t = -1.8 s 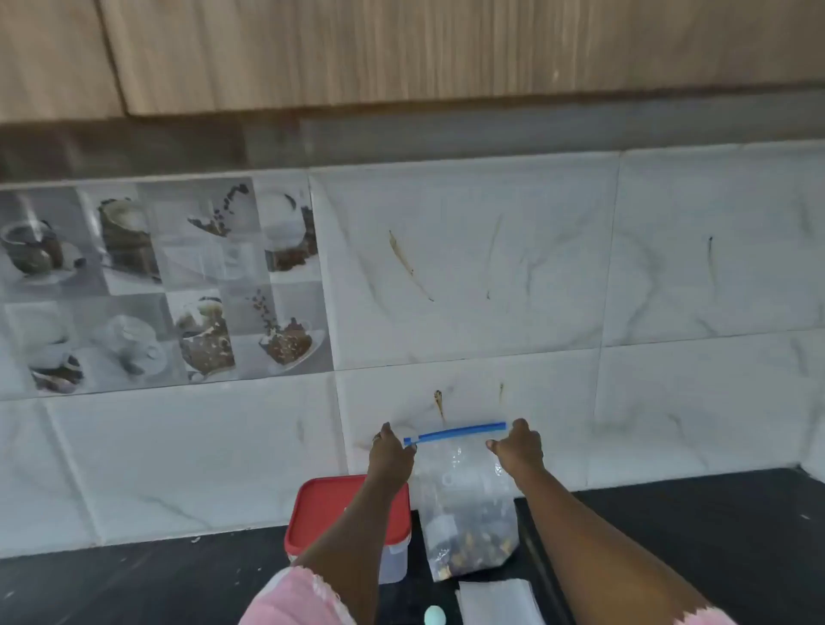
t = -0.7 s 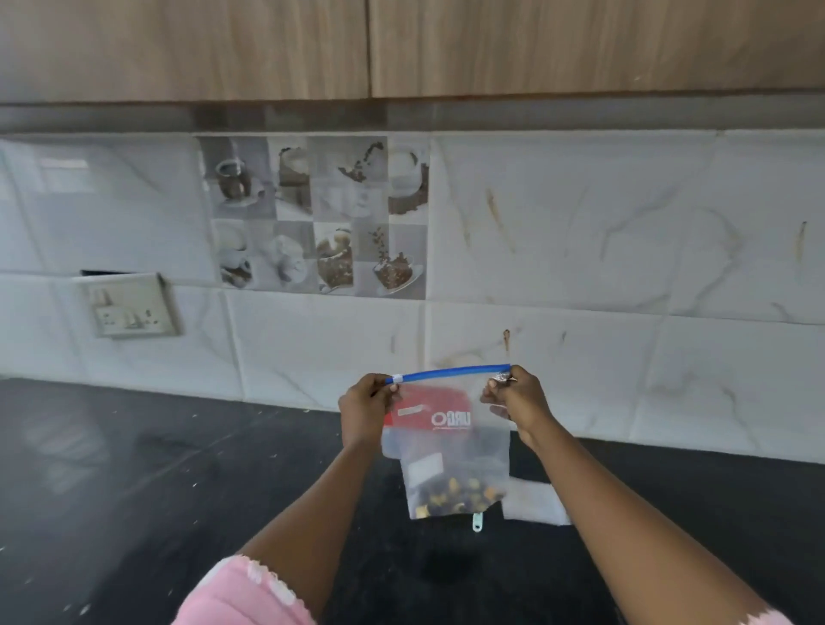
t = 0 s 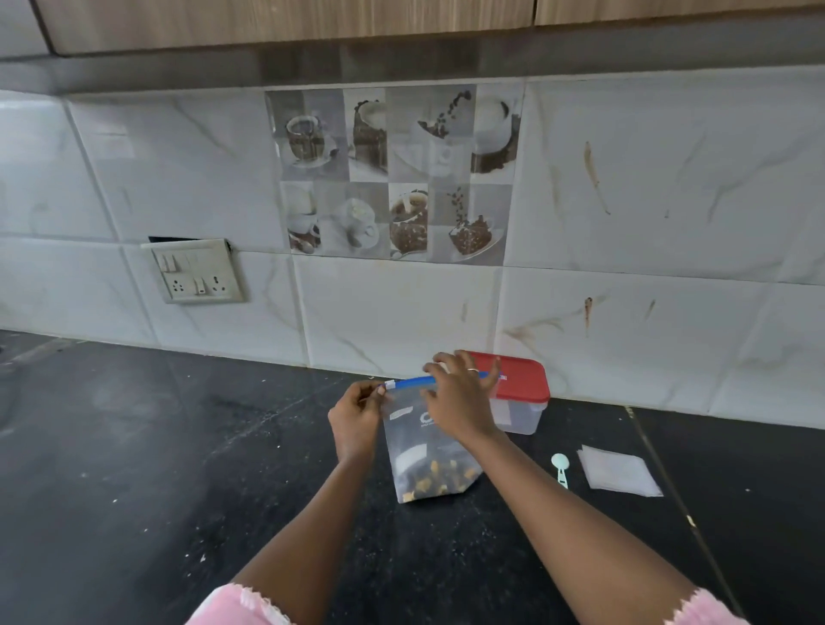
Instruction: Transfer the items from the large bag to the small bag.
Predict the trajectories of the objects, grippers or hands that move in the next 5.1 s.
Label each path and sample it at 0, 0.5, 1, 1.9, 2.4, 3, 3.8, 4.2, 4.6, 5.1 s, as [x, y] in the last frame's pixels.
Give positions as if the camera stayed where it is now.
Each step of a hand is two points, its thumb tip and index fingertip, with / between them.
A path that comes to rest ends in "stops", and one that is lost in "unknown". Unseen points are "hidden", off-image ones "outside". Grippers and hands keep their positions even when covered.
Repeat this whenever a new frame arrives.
large clear bag with blue zipper: [432, 448] [434, 444] [421, 428] [411, 420] stops
small clear plastic bag: [619, 472] [619, 472] [619, 472] [619, 472] [617, 468] [638, 450] [551, 437] [540, 435] [543, 428] [535, 444]
left hand: [381, 391]/[385, 390] [384, 386]/[389, 386] [369, 375]/[373, 373] [535, 418]/[544, 397] [605, 476]/[589, 449] [595, 459]/[595, 456] [558, 416]/[564, 421] [544, 409]/[543, 397] [564, 437]/[554, 400] [563, 470]/[542, 419]
right hand: [430, 392]/[422, 372] [424, 376]/[419, 383] [482, 366]/[478, 365] [563, 414]/[561, 407] [634, 474]/[651, 483] [667, 465]/[662, 466] [557, 418]/[562, 428] [575, 426]/[565, 425] [553, 425]/[536, 418] [546, 452]/[530, 436]

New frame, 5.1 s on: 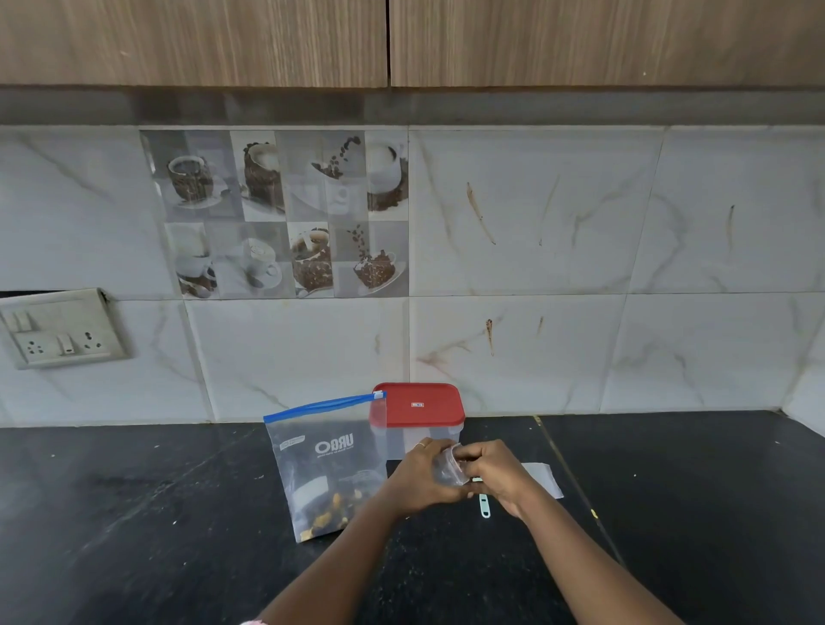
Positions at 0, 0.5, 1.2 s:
small clear plastic bag: [450, 468] [433, 489] [371, 477]
mint green measuring spoon: [483, 503] [483, 503] [469, 456]
left hand: [476, 489]/[455, 441] [453, 500]/[439, 465] [389, 483]/[367, 451]
right hand: [461, 474]/[446, 460] [507, 484]/[491, 488] [472, 481]/[472, 471]

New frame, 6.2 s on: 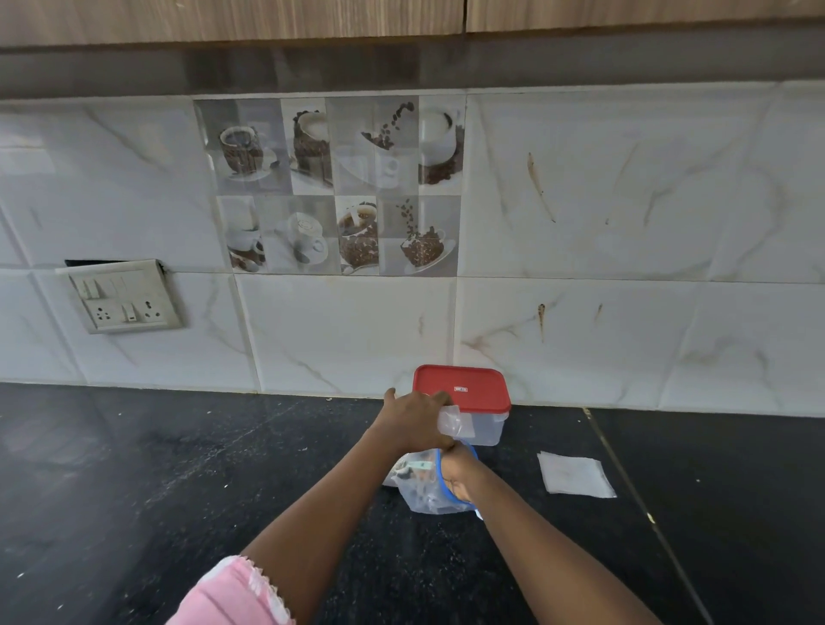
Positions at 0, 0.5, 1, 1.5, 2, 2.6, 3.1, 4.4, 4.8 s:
large clear bag with blue zipper: [425, 483] [427, 481] [430, 477] [424, 480] [424, 480] [424, 480] [392, 477] [418, 469] [426, 469]
small clear plastic bag: [449, 421] [434, 414] [425, 412] [418, 420] [409, 422] [406, 418] [344, 420] [338, 452] [341, 438]
mint green measuring spoon: [419, 465] [457, 460] [475, 461] [471, 415] [419, 417] [439, 446] [396, 457] [407, 469] [416, 468]
left hand: [452, 438]/[446, 401] [440, 433]/[430, 392] [437, 429]/[418, 390] [440, 437]/[414, 397] [426, 433]/[400, 403] [417, 428]/[400, 401] [367, 423]/[353, 406] [370, 454]/[370, 457] [372, 435]/[368, 440]
right hand: [431, 453]/[422, 448] [476, 456]/[470, 454] [502, 461]/[490, 459] [504, 424]/[492, 418] [445, 415]/[423, 404] [454, 442]/[440, 435] [412, 445]/[399, 451] [418, 453]/[422, 465] [427, 448]/[429, 464]

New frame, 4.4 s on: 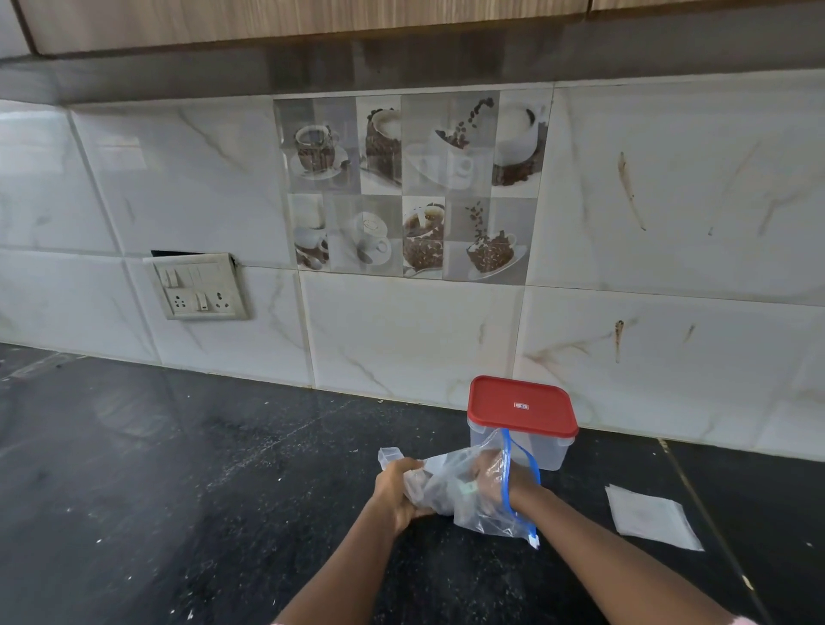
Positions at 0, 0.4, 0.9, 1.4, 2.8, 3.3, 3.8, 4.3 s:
large clear bag with blue zipper: [474, 490] [483, 491] [474, 498] [487, 500] [474, 506] [474, 506] [474, 506] [446, 483]
small clear plastic bag: [391, 460] [395, 446] [486, 406] [498, 417] [454, 434] [444, 430] [443, 426] [425, 415]
mint green measuring spoon: [462, 487] [472, 487] [482, 482] [492, 476] [481, 426] [454, 417] [478, 463] [450, 466]
left hand: [424, 467]/[423, 470] [427, 447]/[422, 451] [515, 424]/[477, 389] [508, 426]/[488, 388] [474, 443]/[447, 409] [465, 444]/[430, 408] [459, 437]/[433, 410] [440, 422]/[417, 396]
right hand: [475, 471]/[478, 485] [484, 467]/[486, 485] [469, 453]/[458, 455] [514, 469]/[505, 461] [510, 421]/[494, 421] [491, 433]/[472, 422] [496, 458]/[479, 441] [470, 453]/[464, 448]

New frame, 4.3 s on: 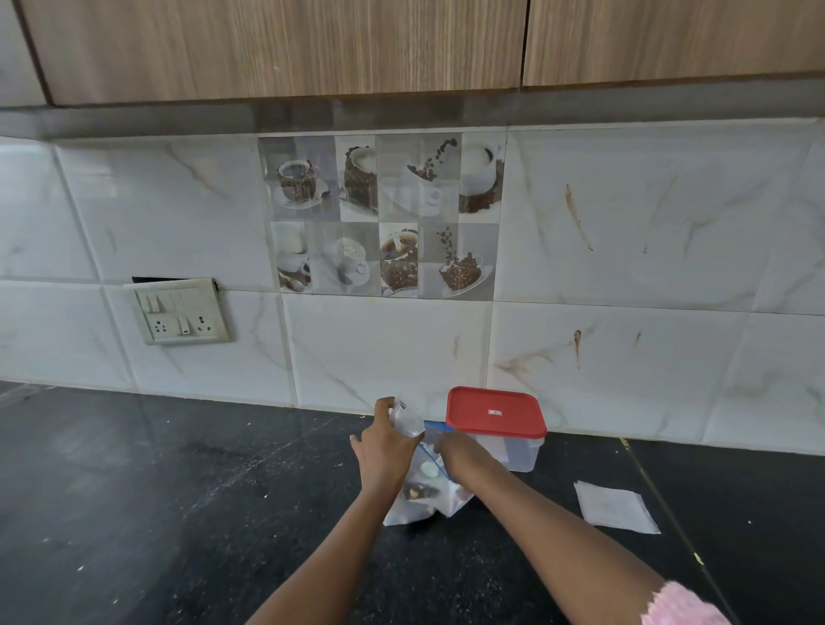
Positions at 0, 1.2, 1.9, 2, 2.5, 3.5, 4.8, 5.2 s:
large clear bag with blue zipper: [428, 483] [443, 485] [477, 487] [477, 488] [471, 484] [483, 505] stops
small clear plastic bag: [406, 420] [380, 460] [412, 471] [412, 469] [438, 426] [481, 448] [464, 448] [460, 443]
mint green measuring spoon: [431, 469] hidden [463, 485] [462, 484] [451, 478] [518, 486] [474, 448] [515, 436]
left hand: [420, 426]/[399, 404] [391, 474]/[377, 463] [434, 484]/[421, 480] [433, 478]/[415, 474] [462, 426]/[435, 410] [496, 465]/[477, 423] [485, 462]/[462, 431] [485, 453]/[459, 423]
right hand: [448, 455]/[444, 451] [444, 466]/[443, 468] [473, 481]/[471, 479] [469, 478]/[469, 484] [459, 469]/[448, 472] [541, 485]/[529, 480] [500, 453]/[479, 450] [547, 432]/[524, 419]

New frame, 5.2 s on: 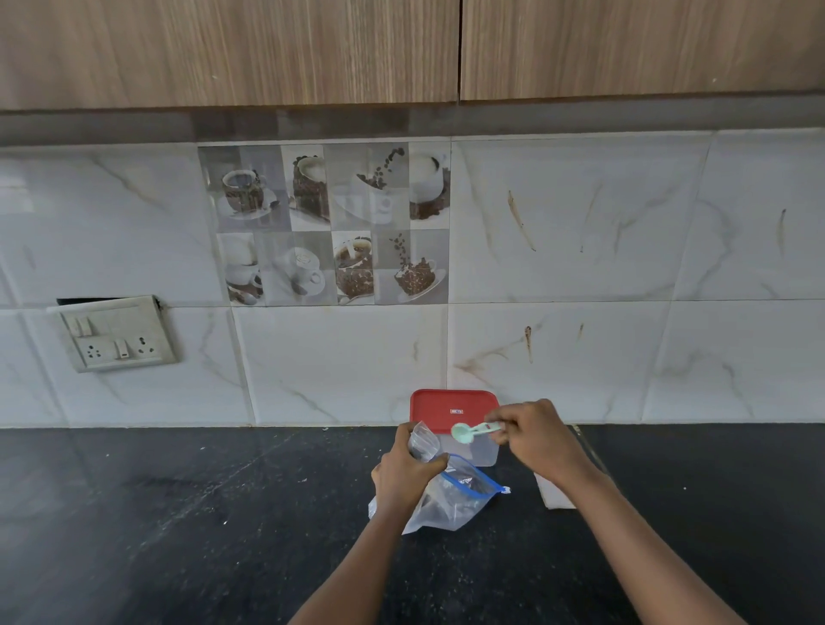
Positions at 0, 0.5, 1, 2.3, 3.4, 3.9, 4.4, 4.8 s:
large clear bag with blue zipper: [451, 499] [451, 499] [411, 485] [441, 477] [447, 490] [445, 493] stops
small clear plastic bag: [424, 443] [420, 434] [367, 433] [378, 481] [429, 417] [422, 425] stops
mint green measuring spoon: [476, 430] [433, 497] [412, 485] [435, 485] [461, 455] [477, 455] [450, 421] [424, 417]
left hand: [449, 450]/[422, 425] [440, 438]/[416, 412] [391, 433]/[373, 423] [405, 487]/[381, 473] [437, 435]/[421, 401] [432, 437]/[413, 410] [437, 443]/[414, 413] [431, 438]/[406, 411]
right hand: [504, 424]/[483, 414] [457, 474]/[452, 485] [425, 471]/[425, 479] [455, 475]/[442, 483] [476, 447]/[471, 432] [503, 454]/[489, 448] [461, 419]/[460, 416] [456, 427]/[436, 417]

